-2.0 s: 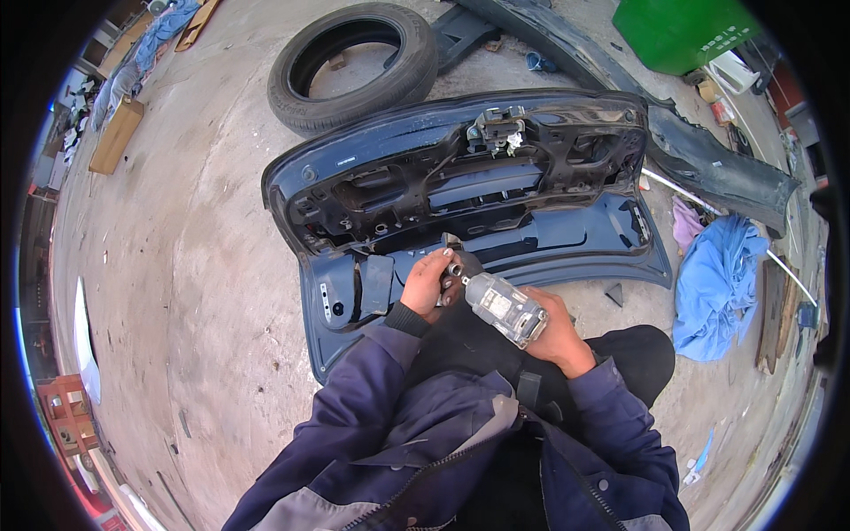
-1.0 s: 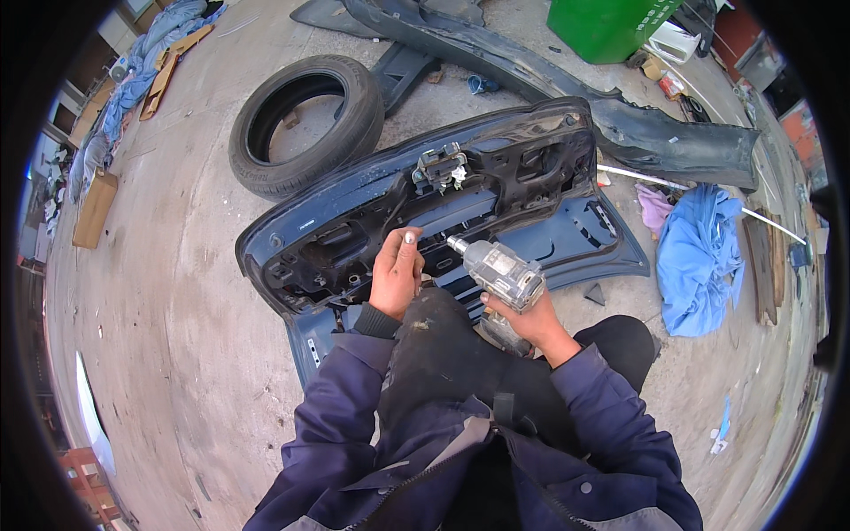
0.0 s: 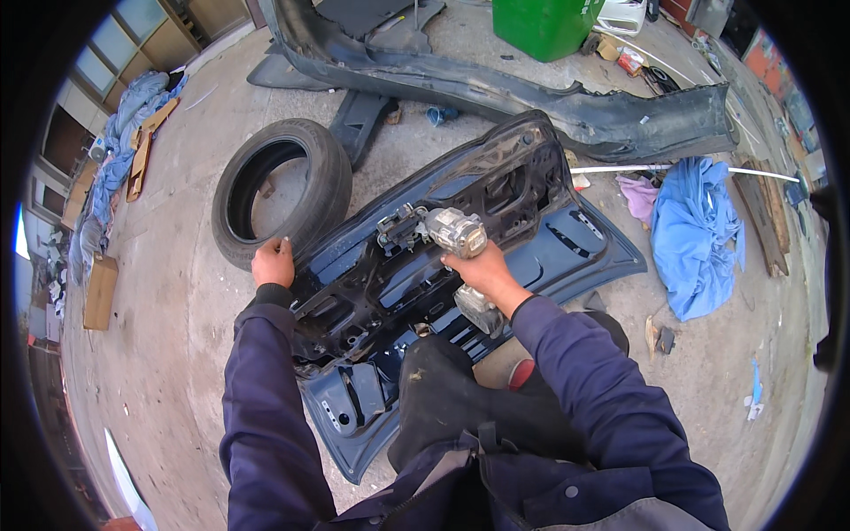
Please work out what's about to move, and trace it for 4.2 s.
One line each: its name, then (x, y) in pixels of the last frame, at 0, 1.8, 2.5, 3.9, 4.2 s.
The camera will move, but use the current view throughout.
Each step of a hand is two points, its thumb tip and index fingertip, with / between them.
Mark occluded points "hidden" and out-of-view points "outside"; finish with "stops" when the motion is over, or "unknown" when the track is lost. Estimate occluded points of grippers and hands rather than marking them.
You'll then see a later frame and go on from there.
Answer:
grey cordless impact wrench: (457, 236) (454, 253) (469, 270) (451, 300) (446, 285)
small metal socket: hidden hidden (420, 297) (417, 329) (411, 325)
left hand: (286, 238)/(282, 244) (291, 257)/(300, 261) (397, 253)/(422, 251) (403, 290)/(418, 294) (395, 283)/(409, 284)
right hand: (445, 258)/(453, 243) (434, 268)/(441, 253) (454, 293)/(454, 274) (455, 325)/(455, 305) (440, 312)/(444, 291)

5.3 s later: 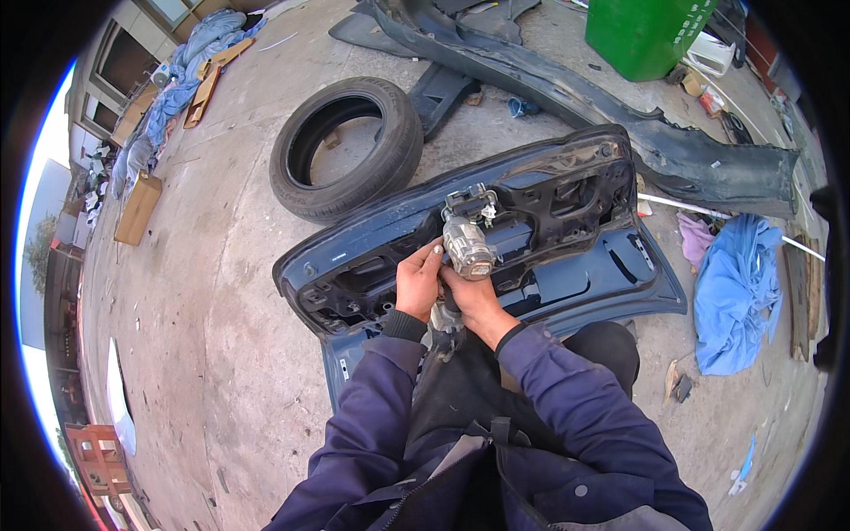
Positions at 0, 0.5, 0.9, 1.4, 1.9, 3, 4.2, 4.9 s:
grey cordless impact wrench: (466, 250) (465, 252) (475, 258) (494, 271) (564, 262) (535, 318) stops
dark blue car trunk lid: (478, 259) (478, 259) (478, 259) (478, 259) (478, 259) (478, 259) (468, 271) (463, 272)
left hand: (438, 247)/(445, 237) (429, 244)/(439, 236) (430, 230)/(442, 230) (448, 221)/(439, 218) (438, 219)/(432, 220) (466, 350)/(469, 360) stops
right hand: (441, 268)/(443, 250) (442, 270)/(447, 250) (455, 279)/(463, 265) (483, 292)/(491, 272) (538, 270)/(546, 266) (494, 227)/(500, 193) (498, 199)/(478, 189) (497, 199)/(478, 187)

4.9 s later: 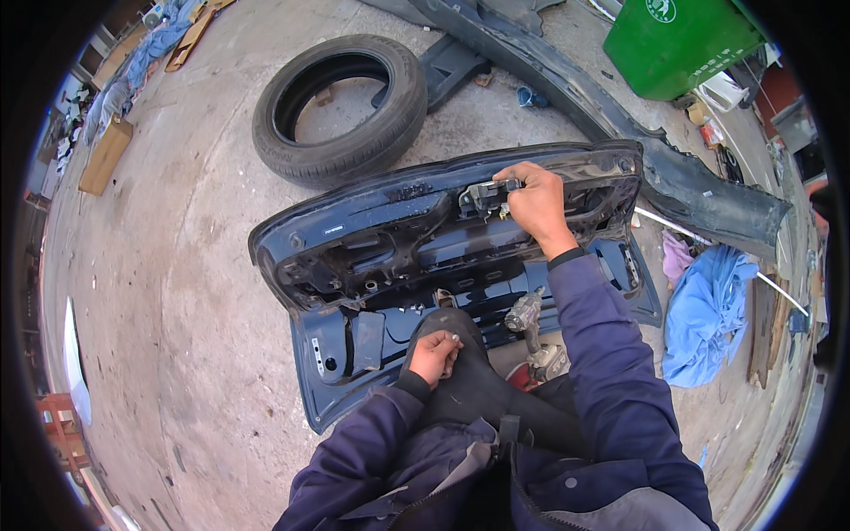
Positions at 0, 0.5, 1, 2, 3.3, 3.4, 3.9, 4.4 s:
metal trunk latch assembly: (489, 196) (482, 196) (481, 193) (477, 192) (481, 203) (483, 198) (485, 188) (476, 183)
dark blue car trunk lid: (458, 259) (476, 254) (476, 254) (479, 244) (492, 247) (494, 245) (495, 249) (486, 251)
left hand: (453, 336)/(458, 347) (447, 315)/(445, 322) (478, 195)/(464, 171) (468, 194)/(446, 180) (493, 217)/(467, 188) (492, 211)/(465, 186) (479, 186)/(448, 178) (466, 171)/(434, 149)
right hand: (520, 193)/(502, 176) (526, 236)/(524, 231) (544, 202)/(540, 205) (562, 184)/(553, 183) (561, 136)/(567, 146) (561, 135)/(566, 144) (581, 145)/(588, 142) (654, 230)/(646, 215)

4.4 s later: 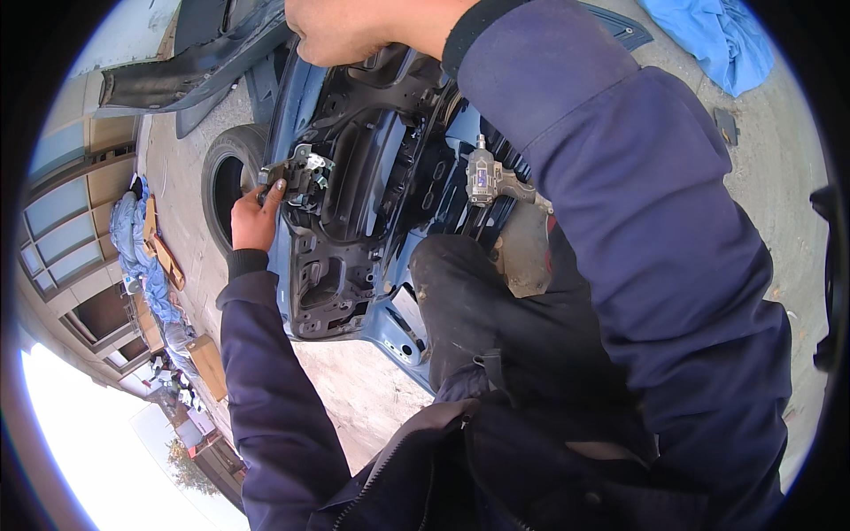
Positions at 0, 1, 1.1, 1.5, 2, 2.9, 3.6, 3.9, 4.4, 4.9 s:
dark blue car trunk lid: (398, 173) (391, 176) (394, 179) (386, 194) (386, 194) (379, 210) (380, 210) (380, 207) (378, 203) (380, 199)
left hand: (282, 182)/(267, 190) (291, 181)/(274, 190) (293, 182)/(279, 190) (266, 217)/(264, 212) (240, 236)/(246, 239) (242, 228)/(251, 229) (243, 229)/(251, 231) unknown
right hand: (335, 34)/(334, 30) (368, 54)/(370, 47) (371, 60)/(381, 52) (375, 76)/(378, 66) (332, 137)/(304, 120) (309, 168)/(296, 154) (303, 170)/(291, 162) (307, 170)/(288, 166) (304, 172)/(293, 166) (308, 165)/(288, 167)

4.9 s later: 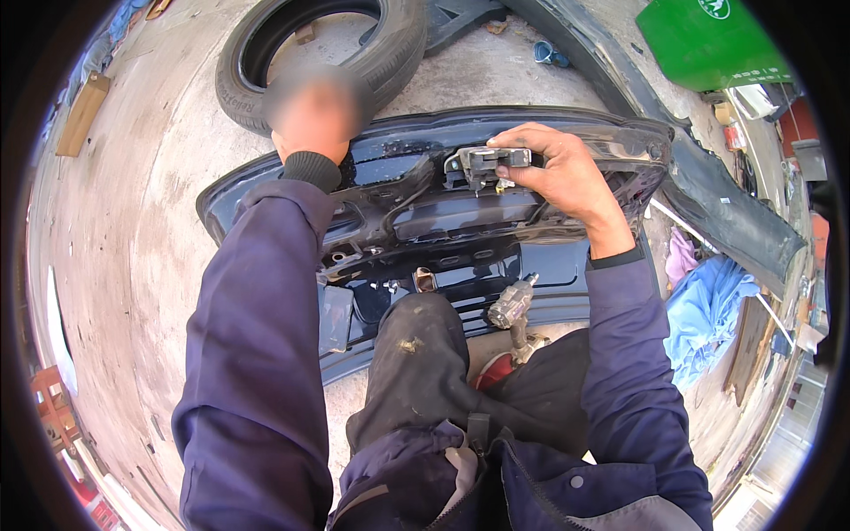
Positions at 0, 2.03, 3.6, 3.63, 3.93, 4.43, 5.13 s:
metal trunk latch assembly: (486, 166) (466, 156) (467, 159) (467, 159) (475, 154) (480, 177) (605, 366)
left hand: (342, 86)/(329, 89) (326, 84)/(316, 93) (334, 85)/(323, 92) (335, 85)/(324, 92) (338, 85)/(327, 95) (342, 84)/(329, 99) (317, 70)/(310, 82)
right hand: (506, 173)/(494, 144) (494, 192)/(488, 194) (482, 190)/(478, 172) (482, 189)/(479, 168) (491, 191)/(484, 167) (492, 190)/(487, 160) (611, 308)/(595, 308)

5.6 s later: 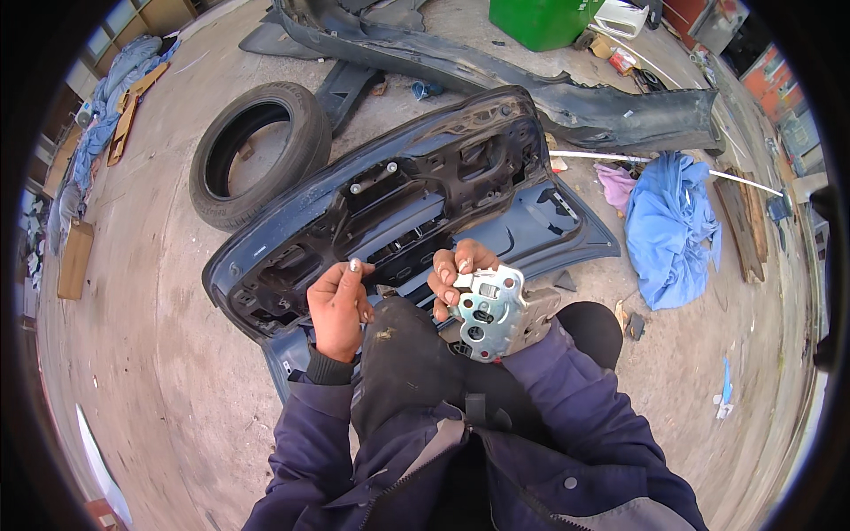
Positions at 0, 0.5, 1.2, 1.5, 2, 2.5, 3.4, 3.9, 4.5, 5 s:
metal trunk latch assembly: (502, 313) (570, 279) (671, 361) (665, 380) (664, 358) (659, 338) (657, 353) (639, 335) (542, 370) (513, 396)
left hand: (350, 260)/(368, 270) (331, 327)/(350, 330) (415, 292)/(423, 297) (453, 373)/(449, 372) (461, 381)/(457, 381) (459, 379)/(455, 377) (461, 373)/(458, 373) (495, 325)/(488, 324) (469, 336)/(471, 325) (465, 349)/(473, 336)
right hand: (503, 277)/(468, 268) (574, 226)/(553, 205) (719, 308)/(699, 284) (698, 317)/(698, 293) (682, 311)/(676, 288) (673, 288)/(659, 266) (674, 294)/(654, 280) (644, 295)/(627, 257) (532, 325)/(494, 310) (495, 327)/(472, 342)

